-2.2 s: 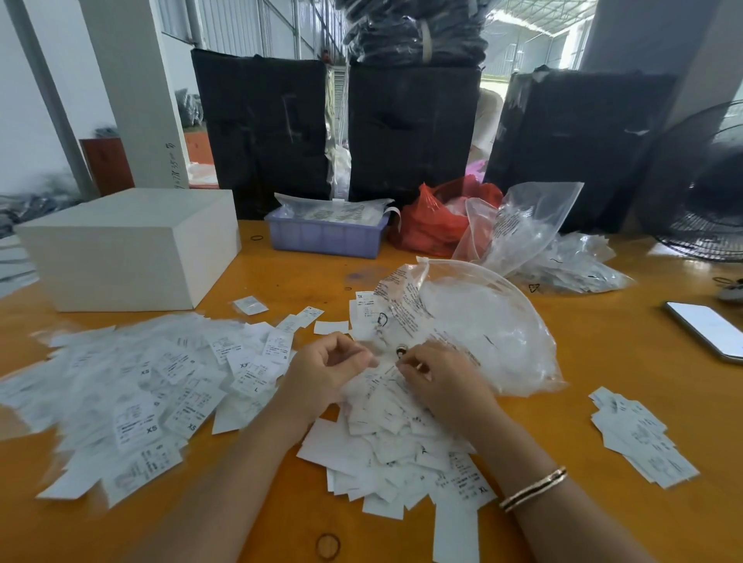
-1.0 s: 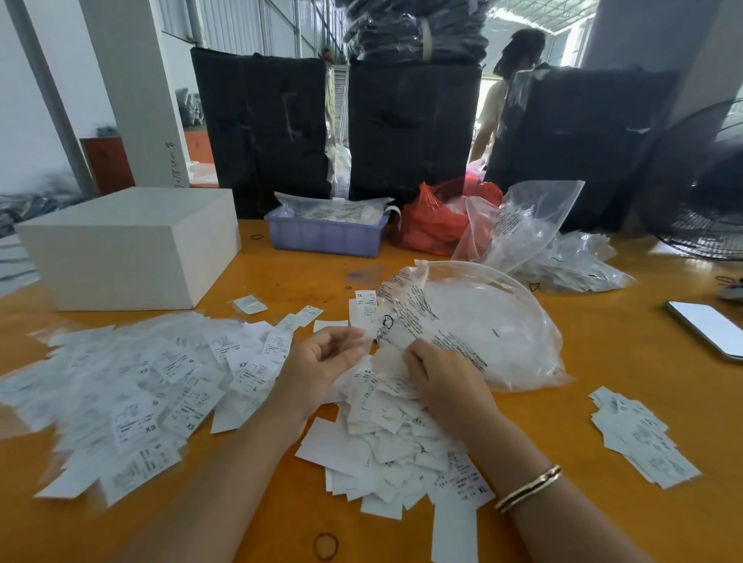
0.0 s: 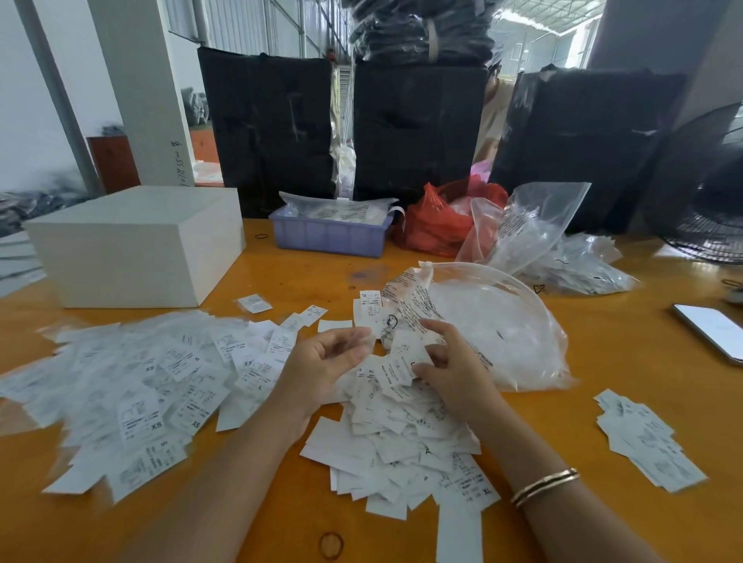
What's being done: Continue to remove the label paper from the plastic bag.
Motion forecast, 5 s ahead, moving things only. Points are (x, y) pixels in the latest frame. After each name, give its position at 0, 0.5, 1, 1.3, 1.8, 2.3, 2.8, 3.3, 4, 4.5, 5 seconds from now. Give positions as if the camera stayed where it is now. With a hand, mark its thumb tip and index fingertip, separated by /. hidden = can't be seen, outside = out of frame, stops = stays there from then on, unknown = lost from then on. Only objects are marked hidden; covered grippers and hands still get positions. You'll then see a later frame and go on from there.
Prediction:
white printed paper label: (416, 348) (411, 348) (404, 333) (413, 328) (418, 323) (413, 328) (414, 331) (406, 339) (388, 357) (415, 326) (410, 330)
left hand: (370, 345)/(370, 326) (371, 342)/(372, 326) (374, 343)/(373, 327) (367, 340)/(376, 332) (368, 338)/(375, 328) (364, 338)/(372, 331) (364, 333)/(372, 328) (364, 337)/(372, 327) (369, 344)/(377, 341) (369, 339)/(371, 335) (367, 336)/(368, 333)
right hand: (412, 364)/(417, 319) (424, 347)/(415, 339) (416, 336)/(408, 329) (426, 331)/(417, 324) (429, 326)/(421, 319) (427, 329)/(417, 323) (428, 331)/(418, 326) (418, 339)/(408, 332) (403, 350)/(395, 337) (432, 322)/(427, 316) (426, 327)/(422, 321)

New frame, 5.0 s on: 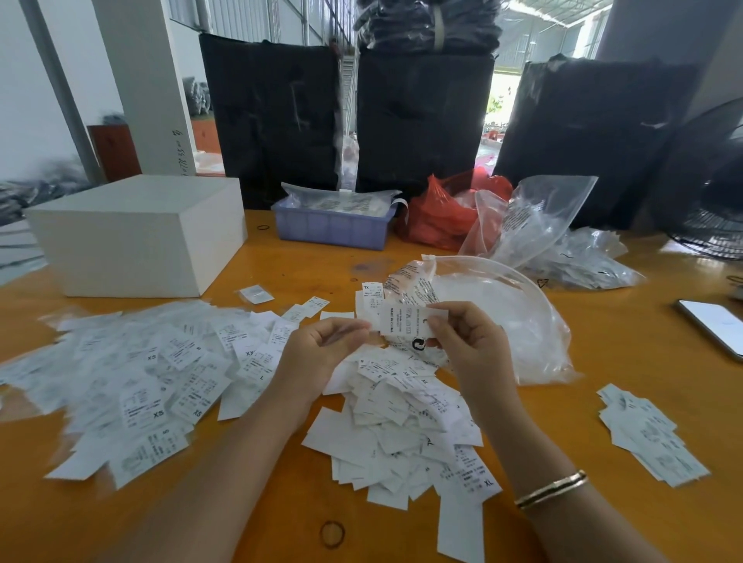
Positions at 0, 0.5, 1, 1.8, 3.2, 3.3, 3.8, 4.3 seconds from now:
small clear plastic sleeve: (356, 333) (366, 343) (369, 347) (284, 332) hidden hidden hidden hidden
white printed paper label: (413, 322) (389, 346) (371, 348) (285, 332) hidden hidden hidden hidden
small clear plastic sleeve: hidden hidden hidden hidden (375, 351) (370, 337) (351, 329) (347, 327)
left hand: (369, 327)/(370, 324) (374, 337)/(376, 330) (371, 335)/(379, 332) (290, 330)/(290, 309) (372, 344)/(378, 336) (358, 331)/(363, 325) (354, 332)/(357, 312) (345, 330)/(352, 309)
right hand: (430, 319)/(425, 313) (403, 338)/(399, 324) (393, 345)/(382, 309) (488, 349)/(471, 347) (392, 344)/(383, 314) (395, 349)/(381, 320) (383, 363)/(376, 359) (379, 366)/(377, 354)

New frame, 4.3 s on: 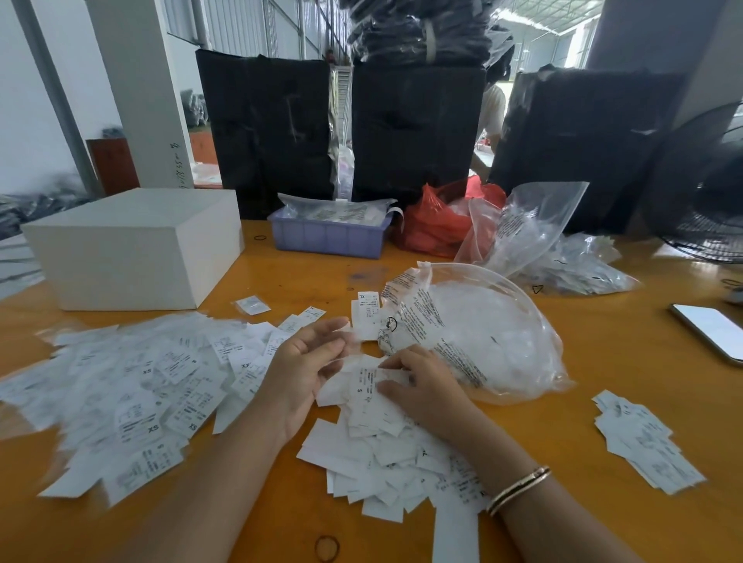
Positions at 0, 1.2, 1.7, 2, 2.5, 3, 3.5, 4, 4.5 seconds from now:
white printed paper label: (374, 381) (387, 359) (400, 350) (406, 339) (400, 340) (399, 339) (400, 339) (387, 352) (394, 342)
left hand: (340, 341)/(347, 320) (353, 341)/(356, 318) (359, 346)/(362, 332) (360, 338)/(364, 336) (360, 340)/(365, 333) (361, 341)/(365, 337) (356, 331)/(366, 344) (358, 334)/(365, 343) (351, 330)/(365, 335)
right hand: (374, 376)/(373, 364) (388, 350)/(385, 347) (402, 338)/(395, 335) (411, 332)/(405, 328) (403, 334)/(397, 331) (403, 333)/(399, 330) (404, 334)/(399, 329) (388, 344)/(381, 334) (399, 336)/(388, 324)

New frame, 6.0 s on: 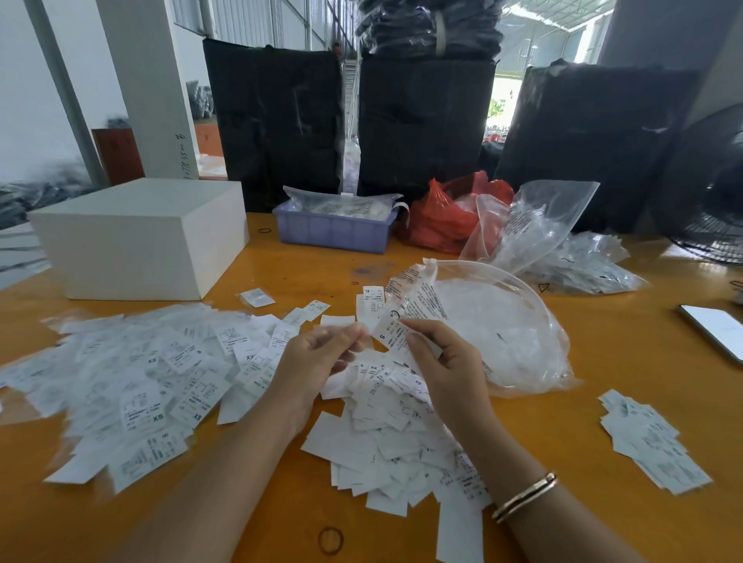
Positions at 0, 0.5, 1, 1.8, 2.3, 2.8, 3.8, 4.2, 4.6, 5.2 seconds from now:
small clear plastic sleeve: (355, 339) (355, 339) (355, 340) (357, 347) (355, 346) (354, 346) (340, 341) (287, 337) hidden hidden
white printed paper label: (401, 334) (401, 333) (399, 339) (389, 369) (390, 365) (385, 369) (340, 341) (287, 337) hidden hidden
left hand: (355, 322)/(363, 337) (356, 322)/(365, 334) (354, 324)/(366, 333) (363, 336)/(370, 332) (357, 330)/(362, 332) (362, 328)/(363, 333) (362, 339)/(359, 326) (308, 350)/(302, 319) (379, 370)/(391, 354) (379, 372)/(394, 363)
right hand: (407, 335)/(396, 320) (408, 334)/(398, 320) (404, 337)/(395, 322) (397, 353)/(373, 343) (399, 350)/(378, 338) (395, 355)/(375, 340) (431, 317)/(427, 296) (476, 346)/(468, 344) (461, 335)/(455, 336) (468, 324)/(466, 307)

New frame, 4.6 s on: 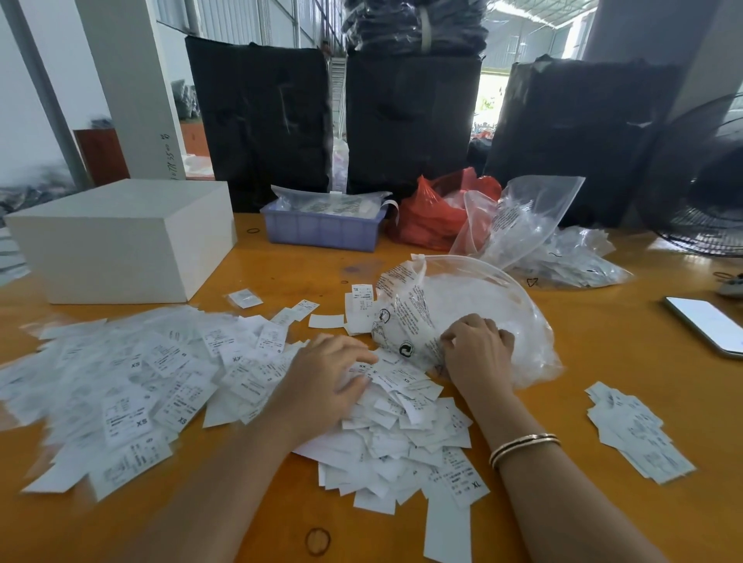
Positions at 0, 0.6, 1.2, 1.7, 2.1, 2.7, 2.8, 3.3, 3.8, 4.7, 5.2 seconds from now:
small clear plastic sleeve: hidden hidden hidden (382, 339) (356, 337) (333, 323) (330, 324) (333, 322) (339, 325) (325, 330) (334, 331)
white printed paper label: hidden hidden hidden hidden hidden (397, 343) (394, 335) (385, 348) (391, 344) (375, 350) (383, 345)
left hand: (367, 368)/(379, 351) (367, 370)/(383, 360) (366, 372)/(382, 365) (376, 349)/(372, 311) (350, 339)/(354, 338) (341, 334)/(346, 320) (340, 332)/(341, 322) (330, 329)/(340, 318) (343, 336)/(348, 321) (351, 335)/(347, 317) (355, 337)/(358, 321)
right hand: (450, 332)/(444, 332) (456, 321)/(454, 303) (458, 334)/(449, 344) (401, 339)/(394, 349) (408, 377)/(379, 359) (387, 359)/(378, 360) (385, 352)/(375, 352) (386, 340)/(369, 324) (385, 343)/(381, 338) (370, 346)/(374, 344) (385, 336)/(382, 338)

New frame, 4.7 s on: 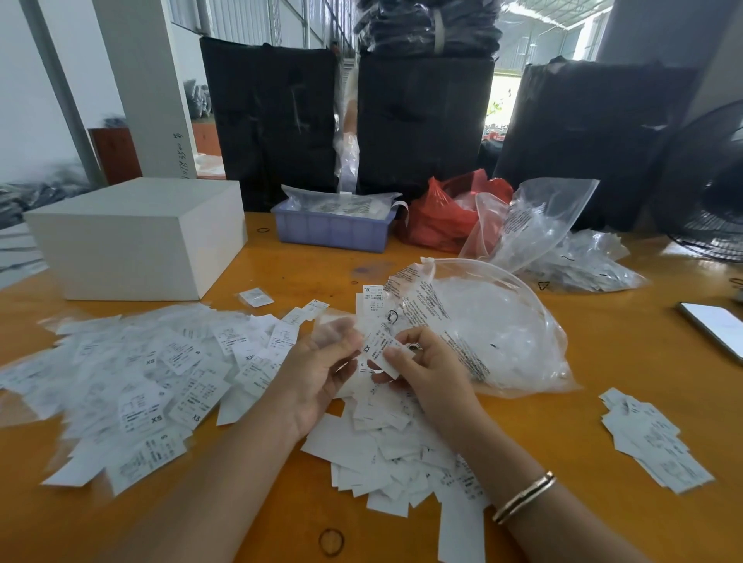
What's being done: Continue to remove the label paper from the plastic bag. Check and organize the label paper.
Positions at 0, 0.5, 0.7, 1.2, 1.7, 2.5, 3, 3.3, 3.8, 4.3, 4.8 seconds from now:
small clear plastic sleeve: (338, 331) (347, 332) (348, 339) (355, 345) (354, 344) (359, 341) (350, 341) (357, 345) (372, 354) (381, 352) (383, 342)
white printed paper label: (388, 352) (395, 347) (395, 348) (390, 358) (402, 347) (413, 330) (397, 346) (398, 349) (395, 358) (406, 346) (414, 335)
left hand: (364, 337)/(360, 318) (367, 338)/(371, 323) (373, 345)/(369, 325) (370, 345)/(368, 329) (374, 344)/(369, 326) (374, 342)/(368, 323) (367, 335)/(366, 320) (382, 348)/(371, 325) (383, 354)/(379, 332) (385, 352)/(381, 358) (385, 347)/(375, 360)
right hand: (382, 348)/(386, 346) (397, 338)/(395, 340) (397, 336)/(394, 338) (385, 346)/(384, 344) (403, 333)/(404, 331) (418, 323)/(425, 328) (392, 337)/(399, 338) (398, 337)/(393, 339) (391, 342)/(384, 346) (410, 331)/(399, 334) (419, 324)/(407, 323)

